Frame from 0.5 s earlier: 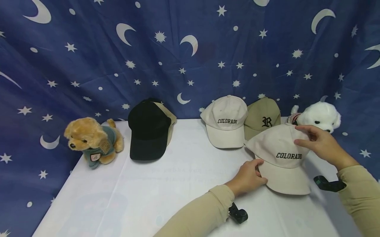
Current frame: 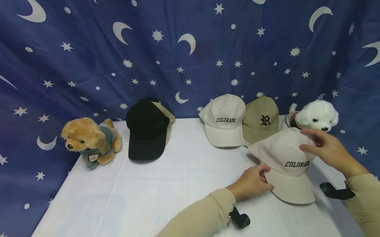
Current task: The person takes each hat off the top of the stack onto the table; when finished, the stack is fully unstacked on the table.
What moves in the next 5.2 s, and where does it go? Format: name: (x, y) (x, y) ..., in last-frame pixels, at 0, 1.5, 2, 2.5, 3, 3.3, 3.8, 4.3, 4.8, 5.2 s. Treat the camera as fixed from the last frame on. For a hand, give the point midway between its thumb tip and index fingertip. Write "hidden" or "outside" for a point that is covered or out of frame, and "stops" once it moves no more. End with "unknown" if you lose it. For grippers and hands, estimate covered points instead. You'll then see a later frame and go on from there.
left hand: (271, 178) (271, 173) (273, 171) (262, 170) (241, 156) (221, 148) (185, 145) (154, 144) (137, 142) (135, 143)
right hand: (298, 138) (288, 132) (291, 131) (300, 132) (291, 131) (279, 133) (250, 135) (222, 138) (197, 136) (179, 130)

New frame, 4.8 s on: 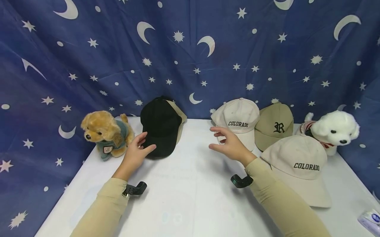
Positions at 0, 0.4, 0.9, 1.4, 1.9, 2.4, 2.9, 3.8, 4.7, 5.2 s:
plain black cap: (160, 129) (160, 129) (160, 128) (159, 128) (158, 129) (157, 129) (158, 131) (171, 131) (192, 136) (204, 141)
left hand: (150, 138) (148, 139) (146, 138) (146, 140) (147, 140) (147, 140) (148, 140) (159, 139) (177, 144) (188, 150)
right hand: (209, 137) (191, 130) (179, 125) (171, 122) (170, 120) (168, 122) (170, 122) (183, 120) (206, 121) (217, 125)

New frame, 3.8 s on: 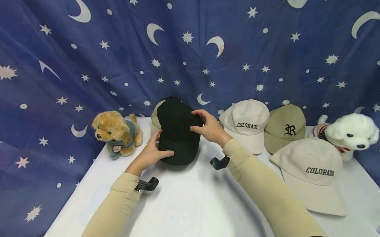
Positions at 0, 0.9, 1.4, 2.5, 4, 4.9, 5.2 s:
plain black cap: (179, 132) (200, 137) (212, 143) (246, 159) (271, 173) (279, 177) (278, 177)
left hand: (167, 139) (185, 145) (196, 151) (228, 166) (252, 181) (258, 183) (257, 183)
right hand: (191, 120) (214, 122) (226, 127) (259, 140) (285, 153) (294, 158) (292, 158)

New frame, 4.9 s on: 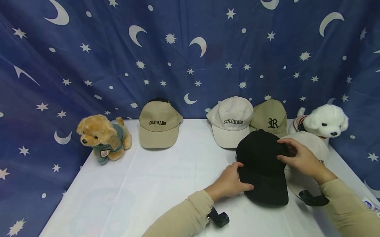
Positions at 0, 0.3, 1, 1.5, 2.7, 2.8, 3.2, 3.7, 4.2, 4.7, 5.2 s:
plain black cap: (263, 167) (262, 167) (261, 159) stops
left hand: (247, 175) (245, 175) (217, 161) (178, 146) (145, 137) (145, 137) (147, 135) (147, 138) stops
right hand: (277, 149) (275, 149) (276, 140) (259, 131) (192, 125) (189, 124) (179, 121) (173, 119) (168, 120) (166, 122) (166, 122)

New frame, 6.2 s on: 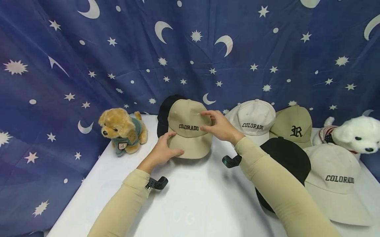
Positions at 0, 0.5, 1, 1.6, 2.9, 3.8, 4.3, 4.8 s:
tan Colorado cap: (189, 129) (201, 135) (210, 143) (216, 155) (225, 171) stops
left hand: (178, 140) (187, 146) (195, 154) (200, 165) (207, 178) (208, 178) (197, 163) (179, 143)
right hand: (200, 121) (212, 125) (222, 130) (229, 139) (235, 148) (239, 150) stops

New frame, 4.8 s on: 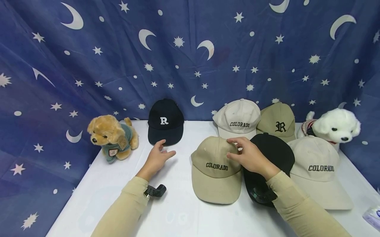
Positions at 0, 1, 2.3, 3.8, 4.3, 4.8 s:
navy cap with white R: (166, 122) (166, 123) (168, 124) (174, 127) (183, 127) (192, 126)
left hand: (170, 145) (161, 138) (156, 136) (163, 140) (173, 140) (181, 140)

